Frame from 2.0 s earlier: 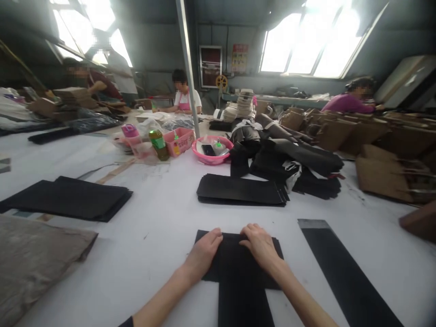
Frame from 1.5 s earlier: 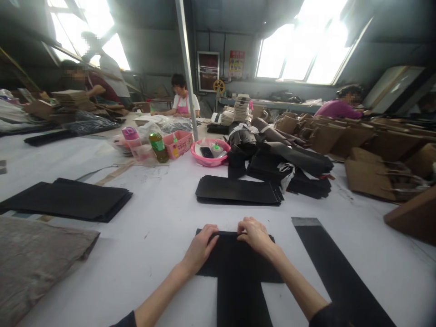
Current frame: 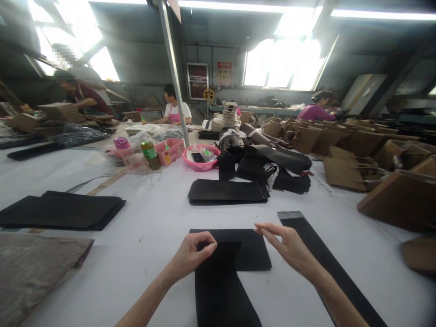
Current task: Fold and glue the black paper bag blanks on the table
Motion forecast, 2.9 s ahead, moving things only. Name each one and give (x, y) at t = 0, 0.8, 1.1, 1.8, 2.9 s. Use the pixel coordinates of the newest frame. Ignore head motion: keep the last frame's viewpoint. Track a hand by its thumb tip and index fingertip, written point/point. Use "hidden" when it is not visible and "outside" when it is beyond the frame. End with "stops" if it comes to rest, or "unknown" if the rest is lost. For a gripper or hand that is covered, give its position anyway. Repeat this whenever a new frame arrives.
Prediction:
long black paper strip: (223, 292) (226, 301) (227, 306) (228, 295) (228, 291)
left hand: (215, 243)/(212, 252) (219, 254)/(223, 258) (213, 257)/(217, 261) (230, 247)/(228, 251) (221, 237)/(221, 249)
right hand: (260, 233)/(252, 230) (229, 253)/(230, 260) (234, 256)/(234, 264) (243, 246)/(238, 253) (270, 238)/(263, 238)

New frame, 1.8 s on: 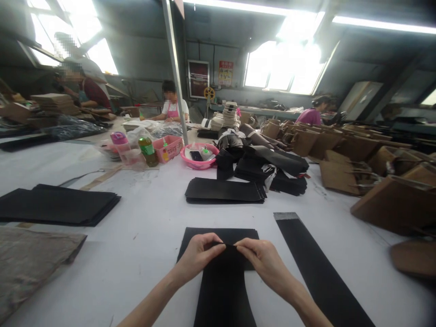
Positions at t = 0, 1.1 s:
left hand: (226, 246)/(224, 250) (218, 236)/(217, 248)
right hand: (240, 246)/(235, 252) (266, 238)/(260, 238)

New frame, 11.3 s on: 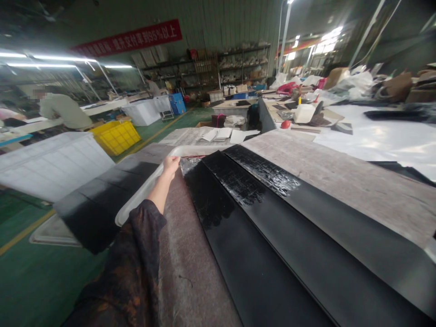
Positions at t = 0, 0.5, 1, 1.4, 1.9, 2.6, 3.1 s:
long black strip with glossy glued end: (240, 247) (241, 251) (244, 261) (246, 266) (248, 267) (248, 268) (250, 271)
left hand: (183, 156)/(182, 159) (182, 156)/(186, 161) (188, 166)/(188, 169) (189, 166)/(189, 169) (190, 167)/(190, 170) (194, 170)/(193, 175) (194, 179)/(194, 184)

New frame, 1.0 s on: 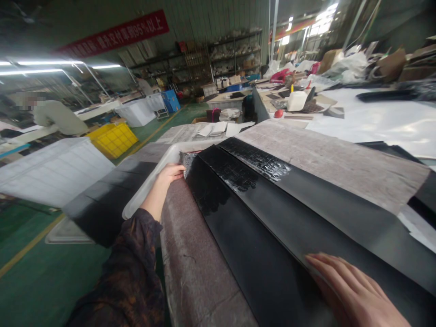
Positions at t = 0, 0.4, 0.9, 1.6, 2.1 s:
left hand: (185, 162)/(186, 164) (186, 162)/(186, 164) (187, 162)/(187, 165) (191, 165)/(190, 170) (192, 173)/(191, 178)

